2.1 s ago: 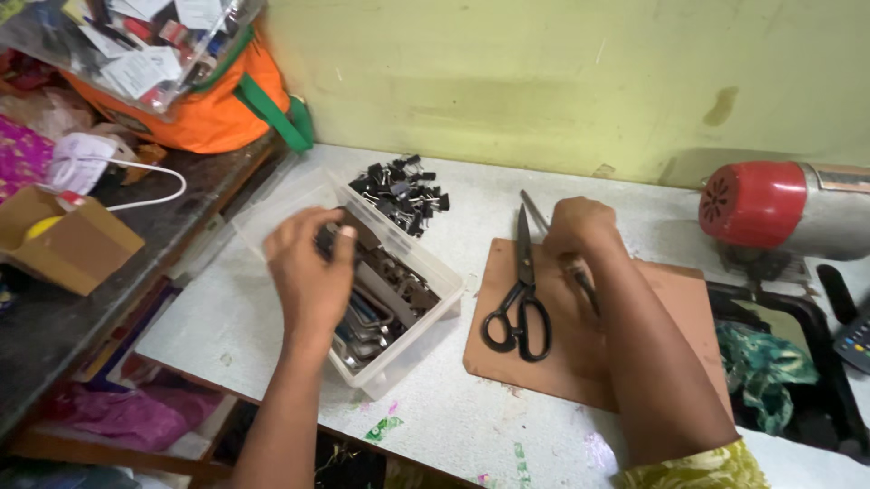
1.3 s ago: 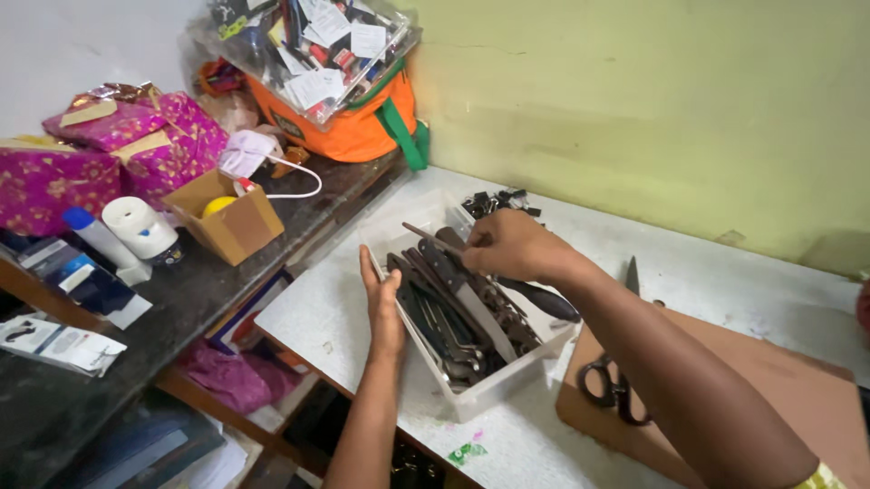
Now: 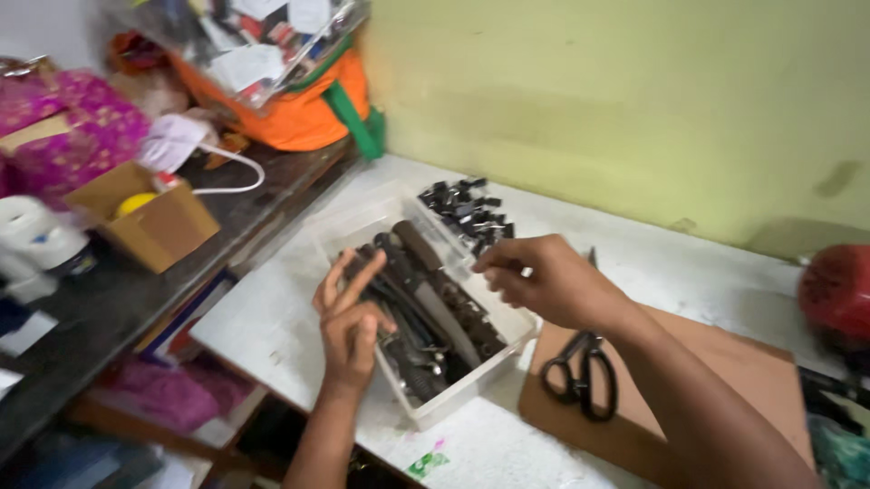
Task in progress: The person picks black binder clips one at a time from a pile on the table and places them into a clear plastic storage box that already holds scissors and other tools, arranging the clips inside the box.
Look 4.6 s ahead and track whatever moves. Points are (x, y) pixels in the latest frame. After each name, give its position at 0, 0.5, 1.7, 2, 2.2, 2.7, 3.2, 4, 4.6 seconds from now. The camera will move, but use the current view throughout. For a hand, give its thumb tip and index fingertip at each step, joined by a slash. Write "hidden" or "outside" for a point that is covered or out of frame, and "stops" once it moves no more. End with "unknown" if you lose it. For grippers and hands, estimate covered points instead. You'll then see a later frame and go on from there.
clear plastic storage box: (421, 302) (421, 302) (421, 302) (421, 302) (421, 302) (421, 302) (419, 300) (332, 304) (324, 294)
black scissors: (586, 346) (583, 350) (634, 262) (456, 289) (407, 303) (324, 297) stops
pile of black binder clips: (469, 213) (469, 213) (469, 213) (469, 213) (469, 213) (469, 213) (469, 213) (454, 239) (480, 228)
left hand: (371, 309)/(390, 328) (335, 282)/(327, 262) (347, 276)/(320, 241) (349, 280)/(316, 250) (330, 280)/(319, 261) (375, 319)/(345, 282) (538, 359)/(499, 351) (376, 357)/(362, 370) (377, 336)/(374, 348)
right hand: (492, 274)/(480, 267) (563, 303)/(576, 282) (604, 223)/(578, 222) (412, 261)/(417, 265) (389, 284)/(399, 279) (458, 233)/(459, 217) (463, 264)/(438, 254) (447, 210)/(446, 196) (411, 233)/(408, 225)

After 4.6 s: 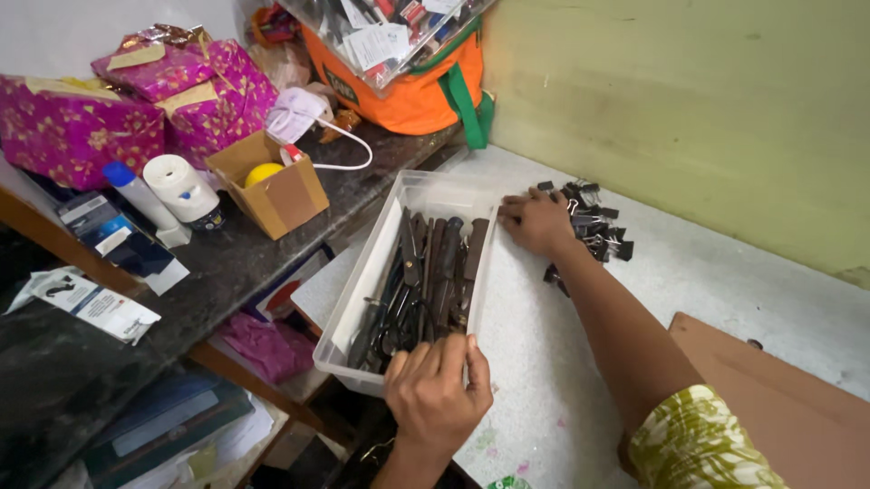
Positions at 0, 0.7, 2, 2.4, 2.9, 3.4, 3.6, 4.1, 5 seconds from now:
pile of black binder clips: (582, 228) (566, 305) (584, 310) (590, 311) (577, 315) (580, 336) (586, 344) (588, 337) (607, 347)
left hand: (470, 337)/(464, 349) (481, 357)/(488, 354) (594, 419)/(566, 333) (596, 303)/(552, 262) (582, 303)/(560, 277) (579, 263)/(536, 239) (611, 247)/(578, 234) (568, 303)/(524, 271) (603, 287)/(582, 256)
right hand: (502, 223)/(499, 213) (541, 205)/(547, 182) (647, 233)/(657, 221) (593, 228)/(595, 212) (593, 266)/(600, 260) (609, 248)/(614, 234) (605, 259)/(604, 243) (607, 263)/(598, 253) (635, 242)/(610, 240)

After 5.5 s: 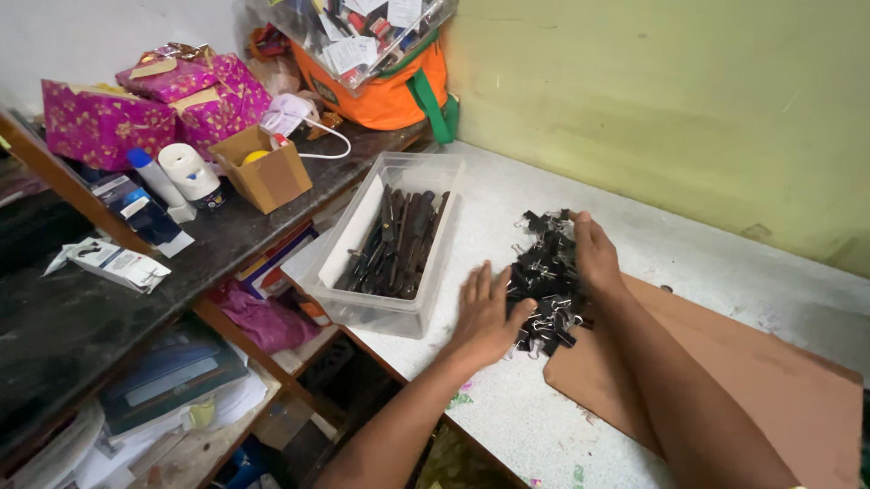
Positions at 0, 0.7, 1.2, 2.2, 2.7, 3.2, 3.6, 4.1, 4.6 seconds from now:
clear plastic storage box: (389, 239) (389, 239) (389, 239) (442, 223) (457, 221) (463, 226) (459, 217) stops
black binder clip: hidden hidden hidden hidden hidden (521, 271) (568, 241) (584, 257) (598, 261)
left hand: (534, 300)/(504, 263) (586, 203)/(573, 197) (582, 245)/(572, 220) (424, 220)/(393, 191) (440, 225)/(407, 190) (441, 232)/(411, 193) (561, 237)/(559, 220) (576, 256)/(574, 249) (587, 270)/(597, 229)
right hand: (583, 215)/(572, 215) (628, 197)/(607, 202) (607, 201)/(587, 204) (582, 216)/(570, 224) (520, 290)/(518, 264) (522, 285)/(518, 268) (579, 229)/(564, 236) (600, 259)/(592, 254) (585, 252)/(584, 237)

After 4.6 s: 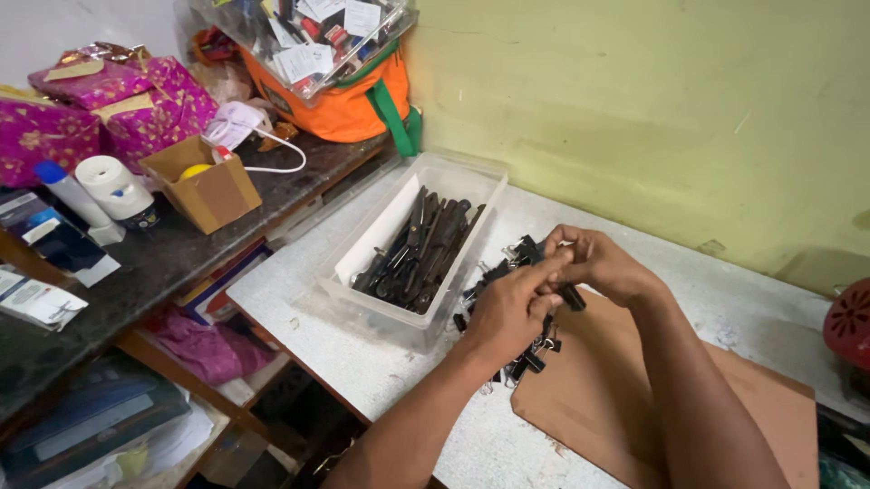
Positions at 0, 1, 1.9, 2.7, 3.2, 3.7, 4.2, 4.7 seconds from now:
black binder clip: (563, 285) (477, 246) (420, 283) hidden hidden hidden hidden hidden
black binder clip: hidden hidden (491, 351) (485, 270) (471, 259) (433, 252) (430, 295) hidden
left hand: (552, 295)/(562, 252) (481, 255)/(475, 234) (434, 289)/(427, 288) (478, 288)/(472, 261) (462, 258)/(461, 251) (421, 254)/(420, 246) (417, 301)/(423, 292) (438, 246)/(455, 239)
right hand: (550, 274)/(549, 259) (499, 292)/(492, 283) (501, 385)/(482, 363) (493, 272)/(492, 265) (475, 272)/(476, 254) (490, 258)/(483, 253) (485, 265)/(480, 260) (479, 255)/(475, 248)

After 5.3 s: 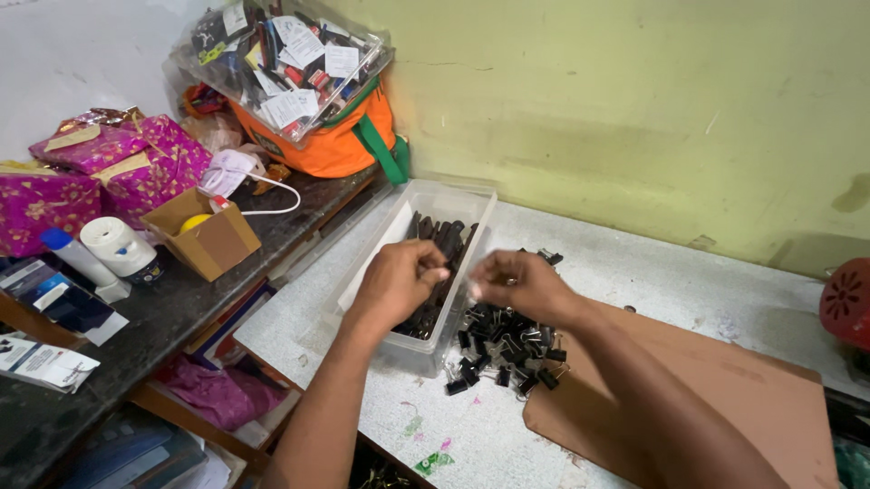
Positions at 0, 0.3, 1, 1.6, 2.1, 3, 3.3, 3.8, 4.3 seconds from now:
black binder clip: (442, 269) (427, 321) hidden hidden hidden hidden hidden hidden hidden
black binder clip: hidden hidden (504, 265) (445, 260) (436, 295) hidden hidden hidden hidden
black binder clip: hidden hidden hidden hidden hidden (503, 343) (482, 272) (437, 286) hidden
left hand: (446, 281)/(445, 275) (425, 319)/(436, 313) (483, 296)/(496, 259) (434, 270)/(443, 260) (430, 302)/(439, 294) (431, 314)/(439, 302) (483, 280)/(485, 267) (430, 289)/(434, 285) (430, 309)/(439, 307)
right hand: (475, 298)/(475, 289) (545, 342)/(536, 325) (510, 285)/(505, 267) (492, 317)/(500, 307) (514, 359)/(517, 334) (507, 364)/(506, 334) (480, 291)/(493, 285) (480, 291)/(488, 286) (480, 301)/(489, 295)

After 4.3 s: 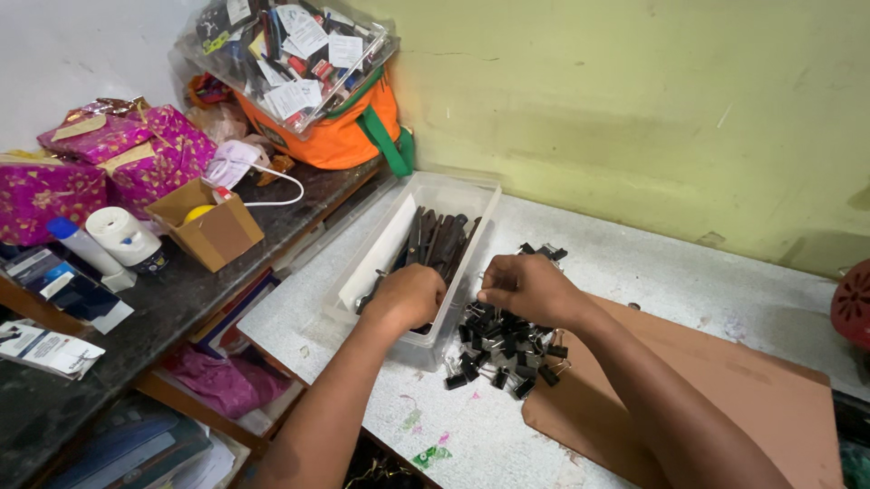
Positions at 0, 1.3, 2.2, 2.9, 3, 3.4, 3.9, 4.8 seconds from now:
black binder clip: hidden hidden (458, 248) (440, 319) (436, 323) (441, 317) (426, 318) hidden
black binder clip: hidden hidden hidden (525, 309) (525, 309) (522, 299) (463, 253) (447, 301)
left hand: (431, 303)/(441, 301) (452, 273)/(454, 273) (469, 260)/(464, 236) (442, 317)/(437, 314) (442, 323)/(439, 319) (418, 317)/(419, 312) (464, 267)/(462, 251) (439, 316)/(442, 291)
right hand: (481, 297)/(491, 290) (485, 332)/(463, 306) (490, 254)/(483, 237) (536, 301)/(515, 305) (537, 302)/(516, 304) (533, 304)/(511, 298) (472, 260)/(472, 240) (509, 294)/(503, 286)

